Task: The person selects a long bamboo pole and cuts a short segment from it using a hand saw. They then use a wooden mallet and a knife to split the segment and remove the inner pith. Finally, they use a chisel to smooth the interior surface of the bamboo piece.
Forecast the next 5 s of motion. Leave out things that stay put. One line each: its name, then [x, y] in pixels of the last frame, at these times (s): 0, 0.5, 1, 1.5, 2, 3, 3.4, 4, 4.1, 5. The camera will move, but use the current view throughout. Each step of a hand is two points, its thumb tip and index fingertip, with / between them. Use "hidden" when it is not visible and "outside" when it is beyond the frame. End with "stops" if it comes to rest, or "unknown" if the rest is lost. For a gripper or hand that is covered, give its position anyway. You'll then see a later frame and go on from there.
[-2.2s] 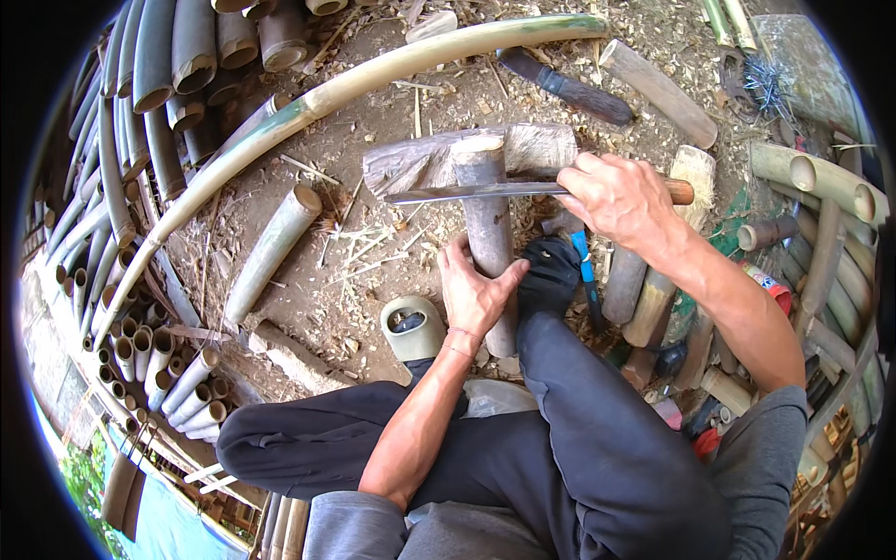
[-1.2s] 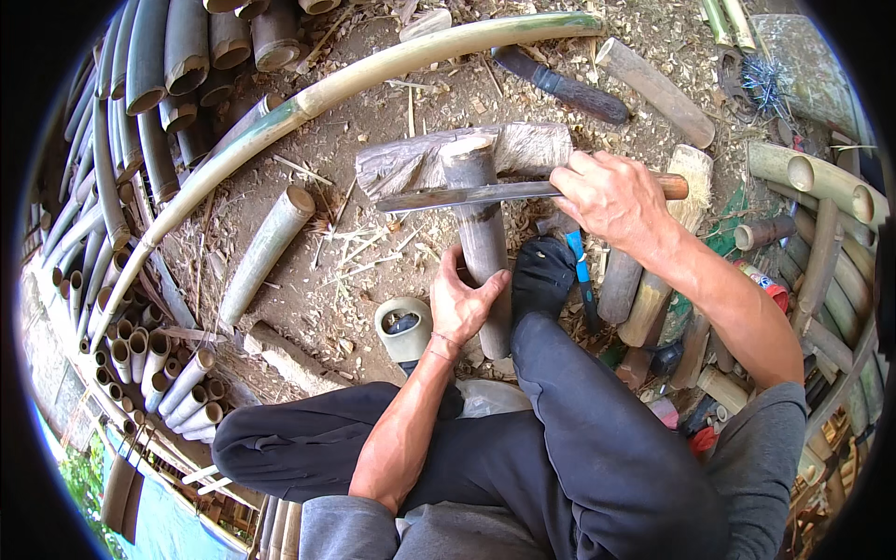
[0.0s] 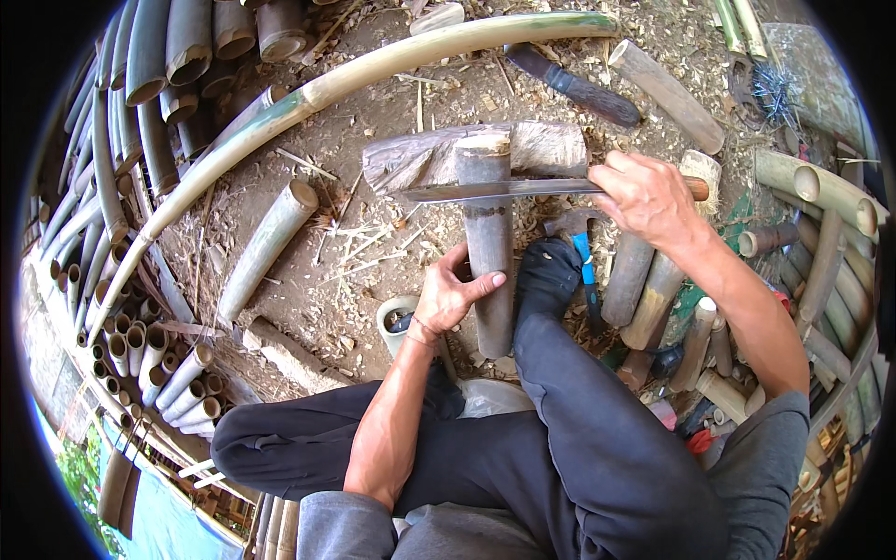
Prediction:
machete with orange wooden handle: [553, 186] [624, 141] [535, 190] [537, 199] [541, 206] [547, 206] stops
left hand: [505, 277]/[491, 246] [525, 257]/[485, 233] [512, 253]/[486, 226] [517, 255]/[492, 230] unknown
right hand: [603, 200]/[605, 180] [672, 197]/[659, 168] [562, 207]/[575, 199] [555, 212]/[575, 205] [563, 219]/[578, 210] [573, 217]/[589, 209] unknown

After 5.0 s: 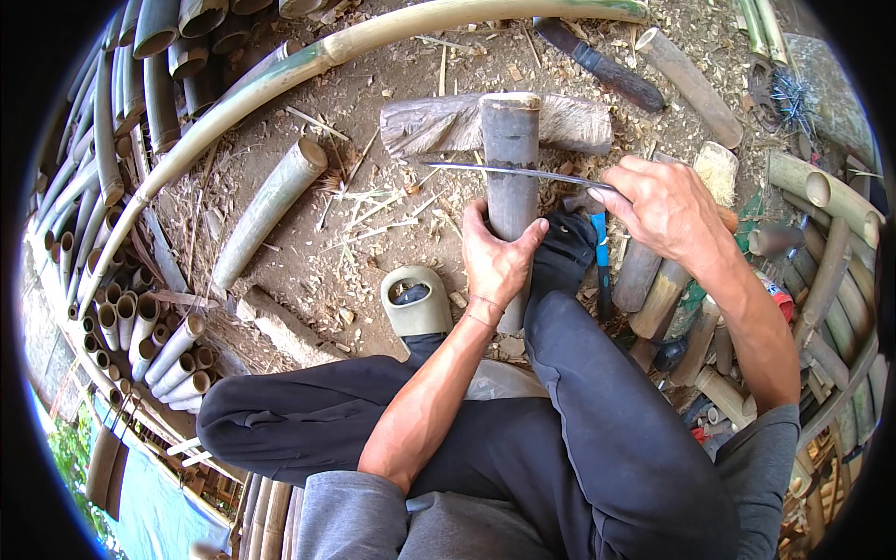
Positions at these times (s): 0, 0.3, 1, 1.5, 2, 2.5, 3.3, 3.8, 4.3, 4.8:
machete with orange wooden handle: [577, 181] [578, 182] [579, 183] [591, 186] [587, 184] [588, 185] [591, 190] stops
left hand: [540, 223]/[492, 203] [540, 223]/[490, 203] [539, 229]/[476, 211] [527, 233]/[502, 212] [532, 234]/[485, 213] [535, 228]/[497, 208] [533, 229]/[478, 205] [533, 228]/[497, 208] [539, 232]/[482, 206] [526, 233]/[510, 210]
right hand: [605, 197]/[615, 185] [604, 198]/[621, 191] [604, 199]/[619, 192] [617, 202]/[632, 193] [617, 204]/[624, 188] [620, 205]/[626, 191] [617, 208]/[629, 199] [620, 210]/[633, 200] stops

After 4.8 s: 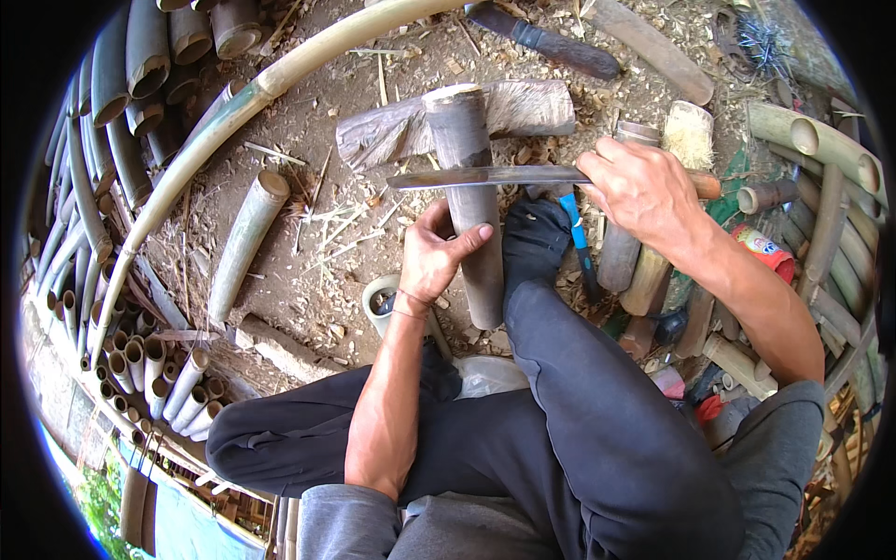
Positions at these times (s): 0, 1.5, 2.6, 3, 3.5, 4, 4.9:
short gray bamboo segment: [473, 206] [471, 206] [473, 206] [488, 217] [488, 202] [493, 163] [438, 226]
machete with orange wooden handle: [556, 174] [547, 171] [768, 241] [779, 382] [758, 348] [736, 316] hidden
left hand: [491, 228]/[475, 206] [491, 227]/[472, 210] [504, 212]/[480, 188] [498, 184]/[479, 160] [496, 158]/[476, 140] [502, 156]/[490, 148] [367, 101]/[445, 112]
right hand: [588, 186]/[598, 175] [573, 187]/[582, 171] [766, 312]/[779, 274] [755, 425]/[773, 402] [709, 455]/[734, 430] [701, 417]/[725, 400] [694, 375]/[721, 363]

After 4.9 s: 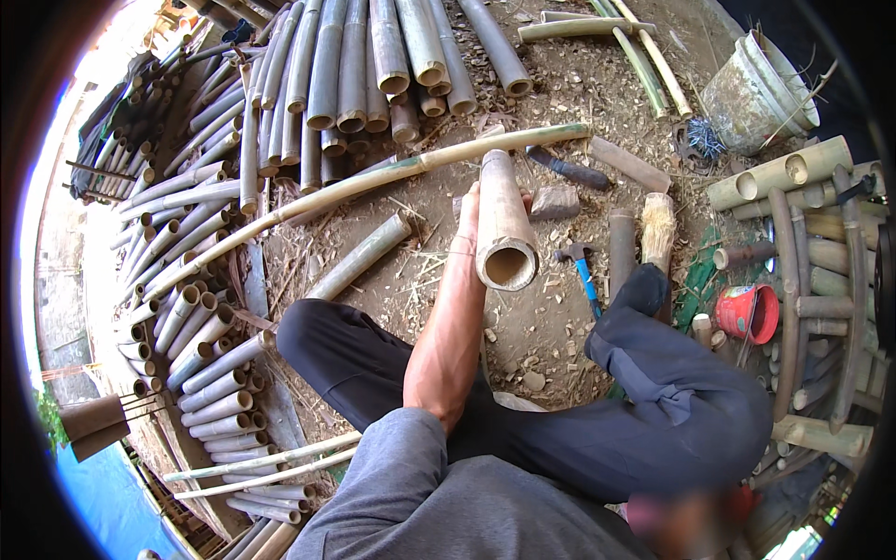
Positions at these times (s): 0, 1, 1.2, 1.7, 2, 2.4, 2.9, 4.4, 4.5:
short gray bamboo segment: [504, 224] [524, 242] [520, 240] [522, 214] stops
machete with orange wooden handle: hidden [726, 331] [672, 297] [478, 172] [448, 189] [445, 209] [449, 213] stops
frayed wooden club mallet: [657, 241] [657, 241] [657, 241] [657, 241] [654, 276] [687, 224] [650, 161] [661, 110] [641, 119]
left hand: [484, 166]/[512, 178] [533, 249]/[523, 243] [533, 251]/[522, 246] [499, 199]/[494, 197] [440, 206]/[421, 207] [444, 214]/[415, 218] [449, 216]/[421, 219] [450, 223]/[425, 227] [450, 222]/[423, 228]
right hand: [704, 413]/[729, 401] [688, 403]/[723, 387] [655, 357]/[692, 322] [583, 265]/[620, 224] [639, 294]/[670, 287] [678, 261]/[680, 245] [654, 228]/[658, 194] [644, 112]/[656, 97] [618, 162]/[628, 133]

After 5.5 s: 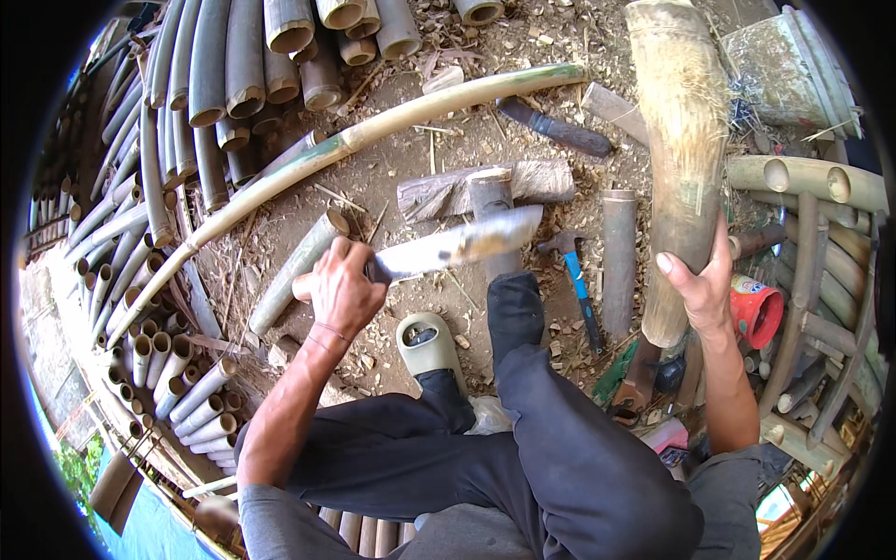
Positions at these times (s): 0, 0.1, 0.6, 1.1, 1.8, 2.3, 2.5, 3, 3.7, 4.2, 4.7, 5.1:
machete with orange wooden handle: [414, 258] [411, 277] [411, 269] [411, 270] [408, 251] [412, 247] [408, 248] [435, 285] [401, 204] [397, 207] [404, 213] [405, 205]
frayed wooden club mallet: [686, 175] [675, 180] [656, 182] [639, 179] [567, 247] [532, 391] [541, 281] [548, 366] [701, 206] [635, 182] [552, 180] [554, 143]
left hand: [377, 267]/[368, 259] [375, 290]/[369, 277] [378, 287]/[370, 281] [379, 284]/[371, 281] [376, 267]/[366, 270] [375, 259]/[364, 261] [376, 263]/[365, 263] [420, 306]/[388, 284] [389, 215]/[341, 222] [384, 218]/[346, 225] [392, 214]/[353, 223] [397, 217]/[354, 228]
right hand: [665, 257]/[690, 191] [657, 259]/[682, 193] [644, 261]/[671, 189] [629, 274]/[660, 189] [602, 267]/[564, 226] [575, 334]/[535, 308] [590, 290]/[560, 242] [606, 373]/[585, 312] [689, 310]/[701, 232] [616, 281]/[651, 193] [579, 232]/[588, 146] [575, 220]/[587, 133]

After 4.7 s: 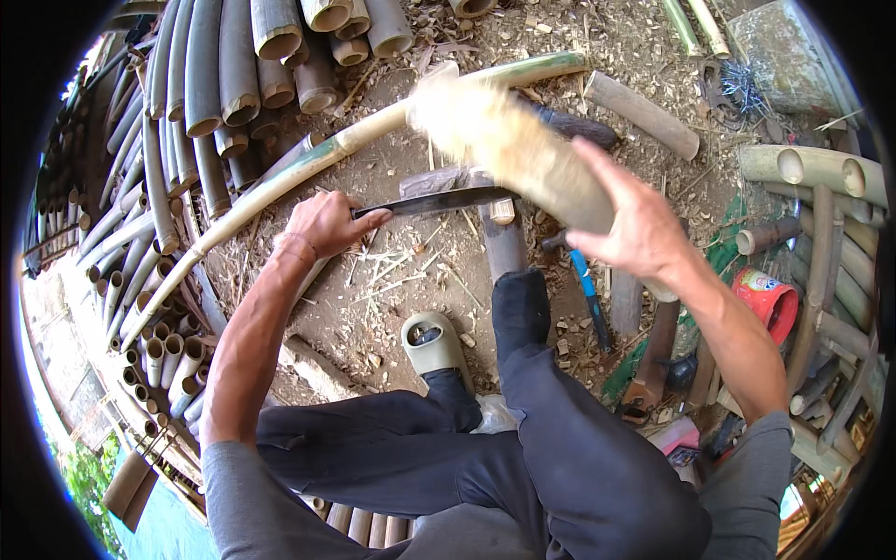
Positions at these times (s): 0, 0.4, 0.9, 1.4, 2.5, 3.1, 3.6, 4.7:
machete with orange wooden handle: [402, 207] [402, 200] [410, 280] [503, 220] [298, 199] [339, 226] stops
frayed wooden club mallet: [546, 171] [544, 132] [618, 119] [512, 265] [649, 372] [557, 365] [572, 372] [572, 372]
short knife with dark handle: [571, 126] [571, 126] [571, 126] [571, 126] [571, 126] [571, 126] [559, 116] [578, 211]
left hand: [389, 209]/[353, 219] [395, 212]/[354, 224] [376, 271]/[368, 252] [381, 267]/[370, 249] [318, 225]/[297, 235] [473, 254]/[453, 250] [529, 241]/[496, 239] [540, 296]/[562, 282]
right hand: [580, 224]/[587, 132] [574, 212]/[586, 118] [608, 202]/[635, 101] [582, 295]/[550, 216] [660, 406]/[675, 365] [578, 370]/[574, 342] [561, 133]/[560, 109] [606, 278]/[589, 239]

